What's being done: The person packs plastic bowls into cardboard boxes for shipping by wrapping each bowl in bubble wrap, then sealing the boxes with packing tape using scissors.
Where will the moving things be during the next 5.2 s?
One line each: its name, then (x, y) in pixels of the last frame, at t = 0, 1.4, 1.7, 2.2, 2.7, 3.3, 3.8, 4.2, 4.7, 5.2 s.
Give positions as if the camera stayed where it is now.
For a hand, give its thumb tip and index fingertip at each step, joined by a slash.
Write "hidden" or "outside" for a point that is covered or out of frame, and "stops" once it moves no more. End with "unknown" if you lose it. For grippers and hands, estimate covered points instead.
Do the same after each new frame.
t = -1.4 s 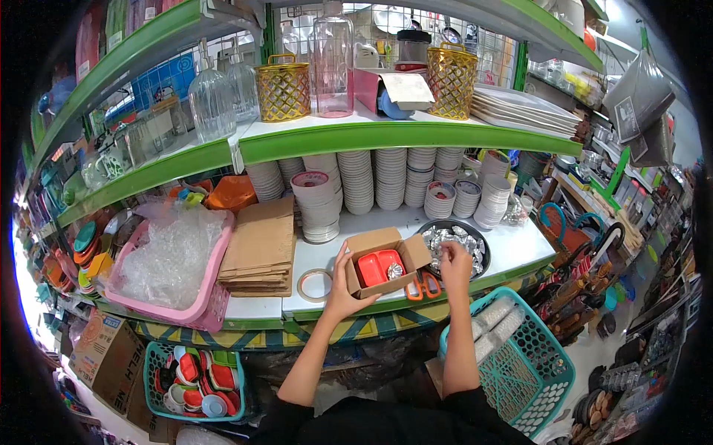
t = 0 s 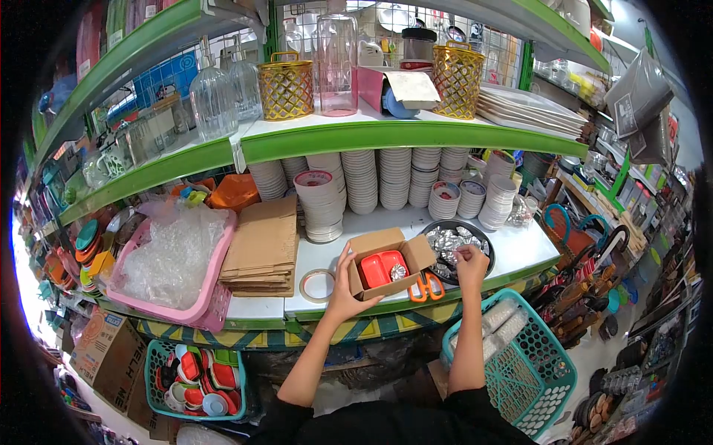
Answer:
small brown cardboard box: hidden (384, 267) (383, 266) (384, 265) (385, 264) (381, 266) (381, 263) (380, 267) (376, 269) (367, 273)
small fluted metal mold: (461, 253) (377, 278) (378, 277) (378, 277) (378, 276) (376, 277) (373, 274) (372, 274) hidden hidden
right hand: (456, 253)/(458, 252) (439, 244)/(440, 238) (437, 256)/(435, 246) (437, 255)/(437, 252) (420, 249)/(422, 245) (408, 256)/(413, 243) (413, 255)/(423, 239) (411, 269)/(418, 245) (399, 273)/(398, 251) (374, 302)/(384, 259)

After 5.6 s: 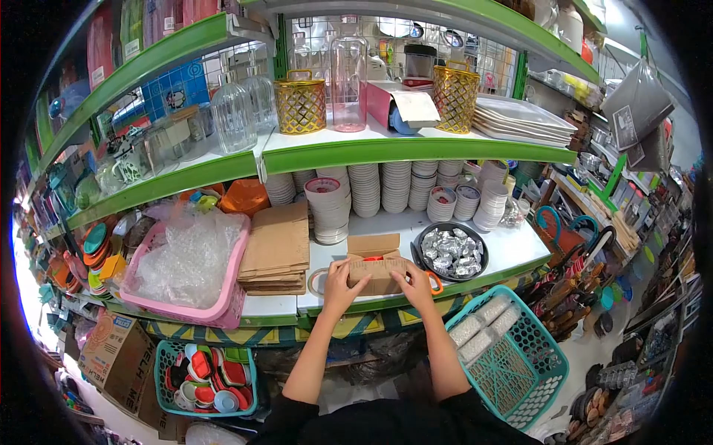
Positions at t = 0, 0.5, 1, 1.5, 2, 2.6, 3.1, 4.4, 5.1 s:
roll of clear tape: (323, 283) (323, 283) (323, 283) (324, 282) (327, 286) (323, 295) (322, 307) (334, 299) (347, 298)
left hand: (367, 281)/(355, 260) (369, 276)/(347, 247) (367, 276)/(353, 256) (347, 294)/(343, 277) (332, 296)/(331, 289) (330, 313)/(325, 300) (332, 329)/(326, 316) (348, 320)/(320, 283) (360, 322)/(332, 279)
right hand: (392, 276)/(394, 259) (391, 272)/(405, 244) (391, 272)/(397, 254) (392, 272)/(394, 263) (391, 276)/(401, 262) (332, 309)/(329, 293) (333, 322)/(329, 301) (352, 308)/(347, 286) (361, 307)/(364, 282)

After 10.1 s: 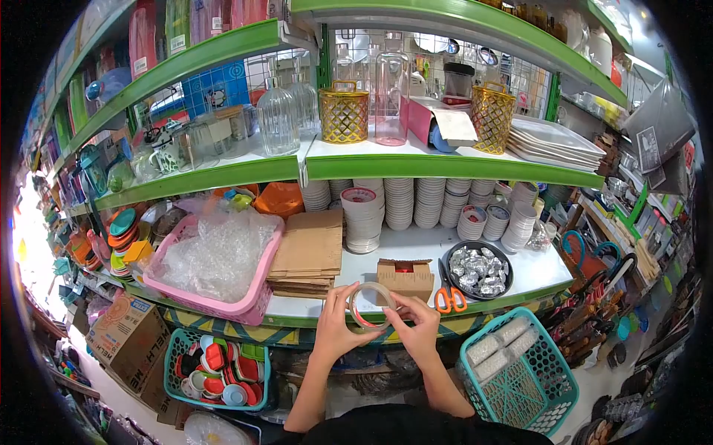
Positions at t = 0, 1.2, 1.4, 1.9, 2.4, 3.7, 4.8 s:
roll of clear tape: (371, 306) (377, 309) (376, 310) (372, 313) (367, 312) (374, 315) (379, 321)
left hand: (380, 329)/(356, 285) (385, 332)/(358, 283) (386, 334)/(359, 286) (384, 335)/(355, 291) (379, 334)/(349, 289) (382, 335)/(357, 296) (388, 347)/(367, 300)
right hand: (387, 311)/(391, 293) (393, 316)/(399, 295) (393, 319)/(397, 297) (389, 319)/(394, 299) (382, 316)/(388, 298) (389, 313)/(396, 311) (401, 316)/(402, 314)

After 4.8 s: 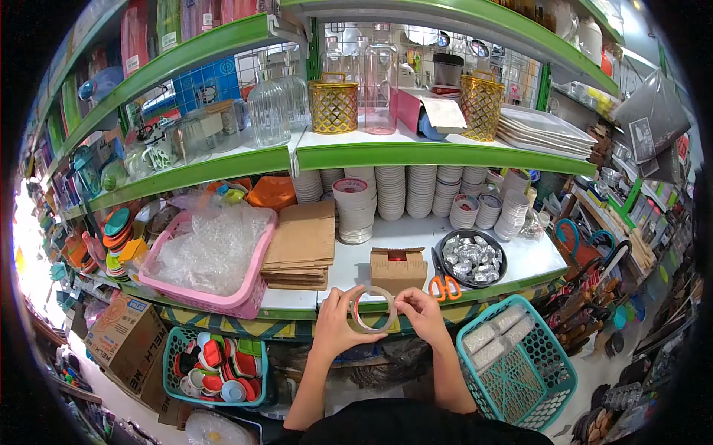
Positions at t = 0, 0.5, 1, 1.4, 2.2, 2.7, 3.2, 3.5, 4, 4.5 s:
roll of clear tape: (373, 309) (386, 313) (394, 314) (398, 311) (391, 293) (392, 291) (389, 291) (383, 286) (383, 277) (386, 281)
left hand: (383, 335)/(360, 289) (397, 336)/(376, 289) (405, 334)/(389, 294) (411, 328)/(396, 293) (406, 293)/(389, 280) (404, 289)/(387, 275) (397, 285)/(385, 297) (387, 285)/(381, 301) (391, 285)/(386, 281) (390, 298)/(387, 292)
right hand: (396, 304)/(396, 302) (406, 298)/(410, 295) (408, 293)/(412, 290) (406, 286)/(411, 283) (395, 266)/(400, 262) (393, 264)/(397, 260) (387, 261)/(391, 259) (385, 257)/(388, 257) (380, 249)/(383, 247) (391, 234)/(383, 242)

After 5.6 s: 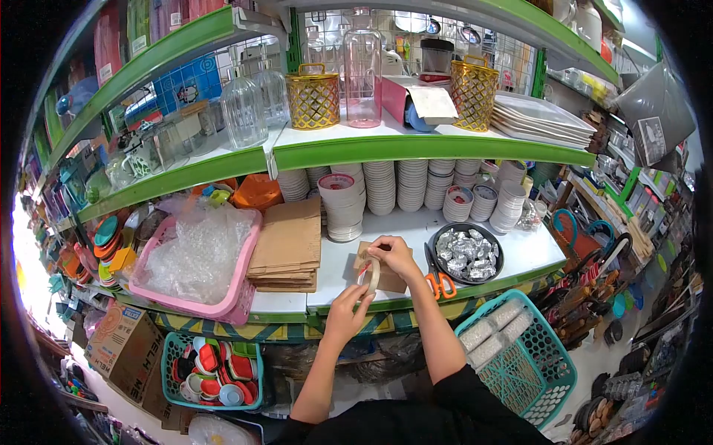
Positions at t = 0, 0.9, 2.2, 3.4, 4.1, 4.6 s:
left hand: (370, 296)/(367, 287) (361, 277)/(365, 274) (358, 280)/(359, 272) (356, 281)/(358, 271) (356, 286)/(357, 276) (357, 287)/(358, 277)
right hand: (367, 249)/(369, 250) (366, 250)/(372, 246) (370, 245)/(376, 244) (366, 256)/(377, 245) (361, 265)/(376, 246) (367, 254)/(375, 247)

